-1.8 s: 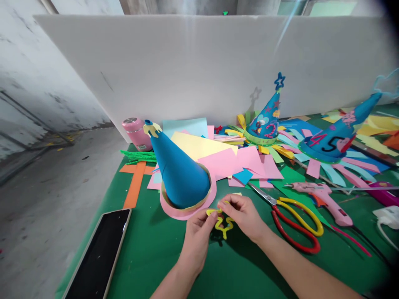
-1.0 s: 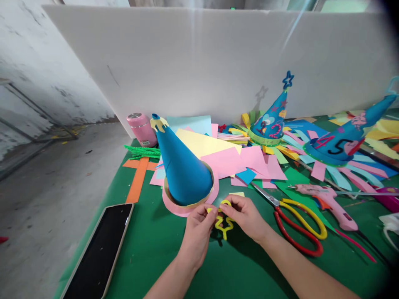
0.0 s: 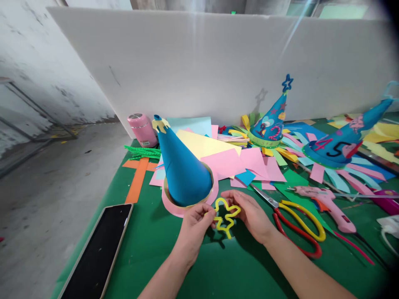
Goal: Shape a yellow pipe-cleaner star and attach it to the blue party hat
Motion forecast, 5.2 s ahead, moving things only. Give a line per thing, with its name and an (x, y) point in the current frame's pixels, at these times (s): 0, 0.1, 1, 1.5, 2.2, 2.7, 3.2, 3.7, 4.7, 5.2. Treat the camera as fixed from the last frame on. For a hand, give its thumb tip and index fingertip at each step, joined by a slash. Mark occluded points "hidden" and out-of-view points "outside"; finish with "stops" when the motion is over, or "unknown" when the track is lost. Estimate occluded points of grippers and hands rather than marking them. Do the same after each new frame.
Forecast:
yellow pipe-cleaner star: (226, 216) (225, 215) (227, 212) (227, 212) (228, 216) (227, 216) (219, 211) (211, 219) (215, 230) (217, 229)
left hand: (216, 209)/(215, 217) (216, 209)/(214, 217) (212, 205)/(216, 203) (214, 207)/(216, 215) (221, 212)/(223, 218) (222, 212)/(223, 221) (210, 205)/(211, 213) (218, 211)/(217, 216) (225, 228)/(226, 229) (227, 219)/(221, 226)
right hand: (233, 192)/(223, 197) (236, 190)/(225, 197) (227, 200)/(234, 210) (228, 199)/(231, 208) (222, 205)/(228, 216) (222, 205)/(227, 214) (229, 198)/(228, 208) (222, 211)/(227, 223) (220, 225)/(212, 222) (248, 188)/(239, 192)

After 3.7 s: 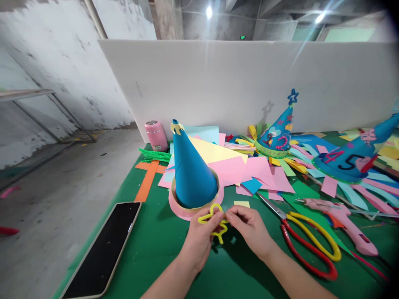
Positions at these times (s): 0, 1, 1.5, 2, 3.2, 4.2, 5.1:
yellow pipe-cleaner star: (216, 221) (219, 232) (221, 231) (217, 224) stops
left hand: (223, 213)/(222, 218) (229, 232)/(231, 233) (231, 222)/(226, 230) (223, 213)/(221, 217) (225, 216)/(222, 221) (223, 214)/(220, 217) (224, 216)/(220, 221)
right hand: (227, 214)/(231, 227) (224, 227)/(217, 224) (254, 193)/(245, 196) (288, 266)/(282, 254) (231, 226)/(225, 217) (231, 224)/(225, 217) (234, 225)/(226, 220)

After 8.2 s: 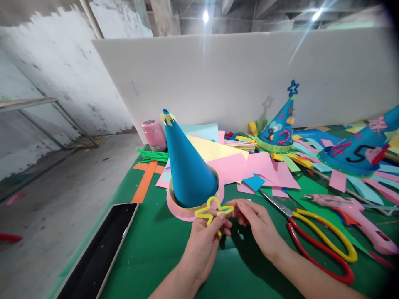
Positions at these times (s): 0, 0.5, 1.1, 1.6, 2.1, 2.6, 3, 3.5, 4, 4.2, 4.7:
yellow pipe-cleaner star: (214, 212) (218, 216) (217, 215) (216, 222) (228, 206) (229, 208) (234, 212) (233, 214) (236, 229) (234, 229) (232, 217)
left hand: (227, 215)/(227, 218) (235, 222)/(235, 227) (231, 217)/(233, 222) (223, 212)/(222, 217) (226, 213)/(232, 219) (226, 215)/(233, 224) (234, 220)/(237, 233) (229, 216)/(234, 220) (227, 215)/(227, 224) (228, 216)/(226, 226) (216, 206)/(220, 214)
right hand: (238, 202)/(230, 212) (232, 209)/(237, 223) (233, 206)/(234, 217) (232, 213)/(237, 226) (242, 202)/(246, 212) (233, 211)/(233, 218) (228, 215)/(234, 222) (237, 204)/(243, 216) (229, 208)/(232, 220) (226, 208)/(230, 221) (233, 198)/(235, 209)

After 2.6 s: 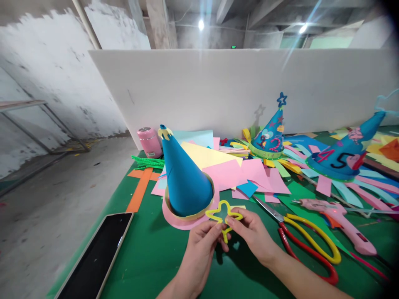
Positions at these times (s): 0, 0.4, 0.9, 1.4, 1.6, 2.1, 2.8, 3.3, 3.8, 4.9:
yellow pipe-cleaner star: (224, 217) (229, 220) (228, 223) (230, 237) (229, 238) (227, 225) (229, 228) (228, 225) (230, 224) (234, 225)
left hand: (222, 224)/(228, 233) (228, 228)/(232, 242) (224, 224)/(229, 228) (222, 224)/(222, 232) (223, 225)/(221, 235) (212, 215)/(216, 223) (217, 218)/(220, 229) (210, 213)/(218, 224) (215, 217)/(219, 221) (220, 230)/(229, 228)
right hand: (228, 220)/(227, 227) (223, 223)/(229, 230) (231, 212)/(237, 224) (224, 216)/(227, 228) (221, 216)/(225, 230) (227, 206)/(230, 217) (222, 212)/(228, 225) (223, 210)/(230, 223) (224, 209)/(234, 222) (226, 211)/(235, 224)

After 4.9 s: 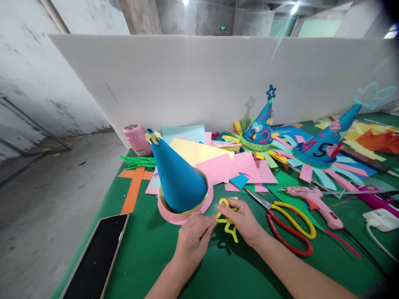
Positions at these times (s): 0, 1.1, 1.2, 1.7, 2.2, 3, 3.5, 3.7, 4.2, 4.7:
yellow pipe-cleaner star: (227, 218) (224, 218) (224, 218) (221, 217) (216, 214) (211, 211) (210, 212) (210, 212) (210, 211) (209, 207)
left hand: (214, 224)/(223, 222) (209, 213)/(214, 222) (210, 214)/(214, 223) (208, 212)/(212, 221) (204, 210)/(212, 215) (218, 221)/(222, 225) (214, 215)/(223, 227) (214, 216)/(223, 225) (211, 215)/(221, 225) (219, 219)/(223, 224)
right hand: (219, 206)/(228, 217) (218, 207)/(223, 217) (219, 207)/(225, 217) (224, 200)/(220, 211) (224, 203)/(227, 214) (215, 212)/(219, 222) (215, 212)/(218, 222) (214, 212)/(218, 222) (215, 213)/(218, 222) (221, 203)/(218, 210)

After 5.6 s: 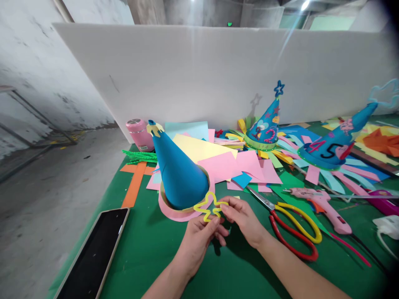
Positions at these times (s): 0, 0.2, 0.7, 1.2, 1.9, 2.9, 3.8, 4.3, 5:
yellow pipe-cleaner star: (211, 207) (211, 207) (214, 221) (211, 228) (211, 228) (211, 224) (208, 223) (207, 224) (211, 218)
left hand: (221, 217)/(225, 224) (221, 219)/(226, 224) (209, 210)/(210, 214) (213, 212)/(210, 226) (213, 212)/(213, 221) (213, 212)/(212, 224) (214, 214)/(210, 224) (213, 214)/(210, 220) (220, 219)/(219, 224)
right hand: (221, 205)/(220, 212) (217, 209)/(221, 218) (215, 218)/(221, 224) (218, 212)/(223, 221) (217, 214)/(220, 222) (218, 212)/(221, 221) (214, 217)/(219, 223) (212, 221)/(221, 227) (218, 210)/(223, 219)

